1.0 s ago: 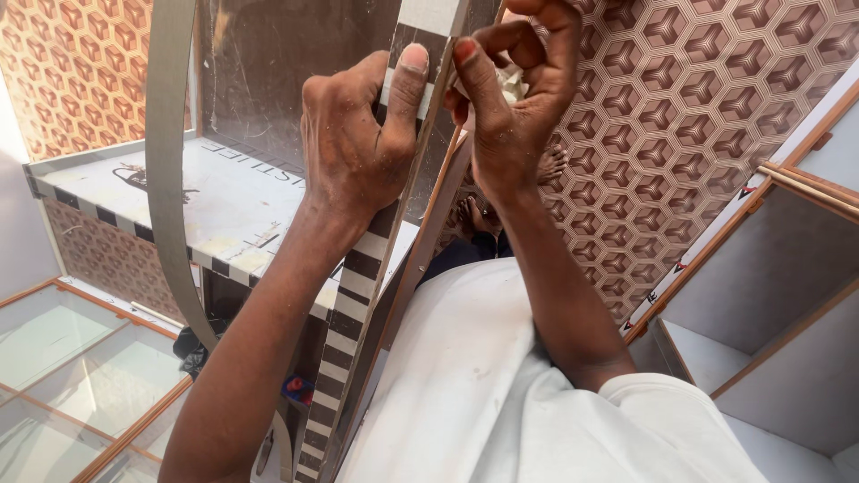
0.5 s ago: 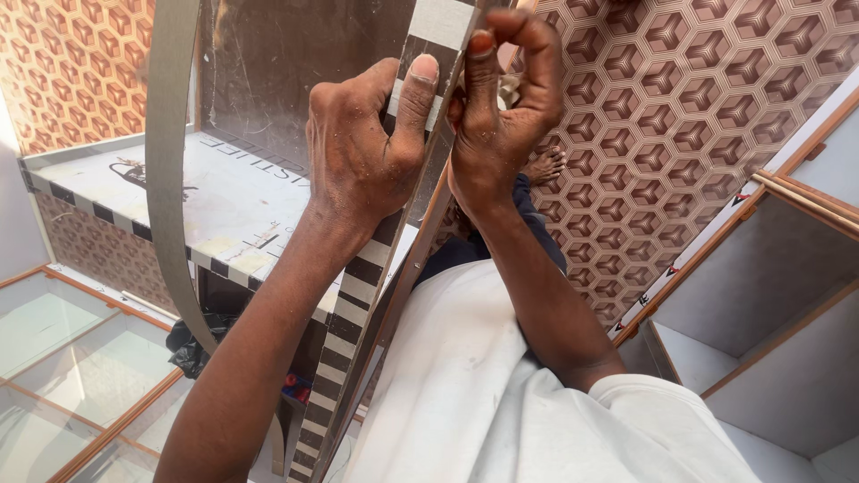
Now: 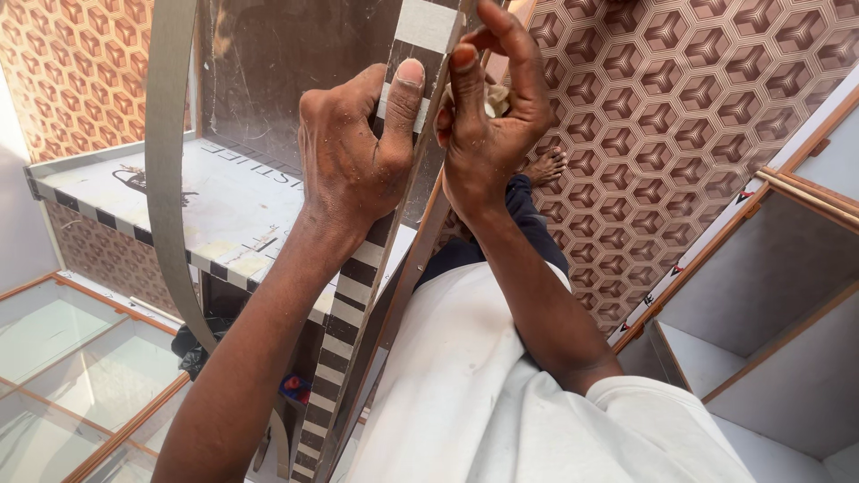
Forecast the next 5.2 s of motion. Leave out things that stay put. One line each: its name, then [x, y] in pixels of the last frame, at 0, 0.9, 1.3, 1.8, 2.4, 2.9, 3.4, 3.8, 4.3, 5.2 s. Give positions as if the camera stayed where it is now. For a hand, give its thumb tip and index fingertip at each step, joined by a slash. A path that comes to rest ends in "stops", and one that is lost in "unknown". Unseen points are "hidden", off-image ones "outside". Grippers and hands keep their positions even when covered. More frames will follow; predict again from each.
crumpled wad of masking tape: [495, 98] [492, 93] [509, 173] [545, 475] outside hidden hidden hidden hidden hidden
metal hand tool with red and blue handle: [295, 389] [295, 389] [295, 389] [295, 389] [295, 389] [295, 389] [295, 389] [295, 389] [295, 389] [372, 463]
left hand: [415, 67]/[402, 130] [412, 65]/[399, 129] [402, 69]/[385, 124] [582, 360]/[605, 283] outside outside outside outside outside outside
right hand: [465, 66]/[466, 44] [460, 61]/[475, 30] [520, 167]/[503, 176] outside/[550, 467] outside outside outside outside outside outside/[365, 467]

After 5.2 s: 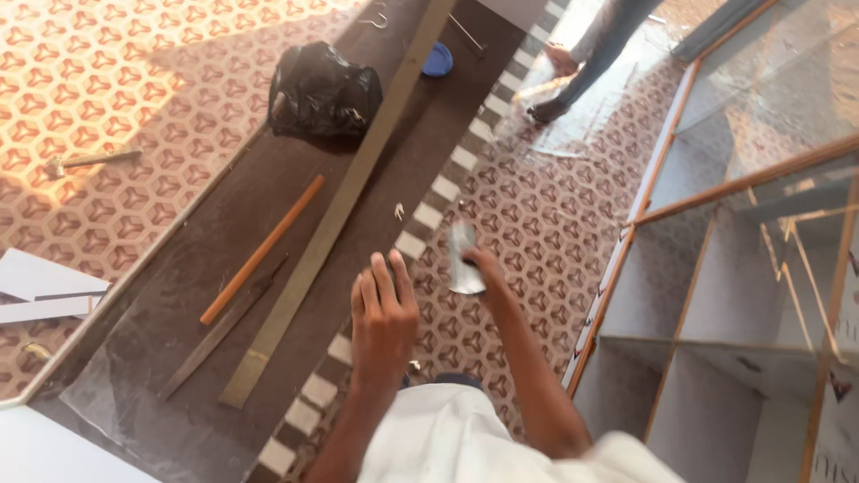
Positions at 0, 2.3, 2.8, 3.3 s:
metal hand tool with red and blue handle: [464, 259] [385, 324] [449, 220] [475, 189]
left hand: [391, 295]/[387, 254] [338, 274]/[341, 256] [392, 264]/[393, 232] [463, 121]/[454, 112]
right hand: [464, 254]/[464, 250] [378, 339]/[391, 326] [476, 197]/[479, 202] [470, 195]/[472, 205]

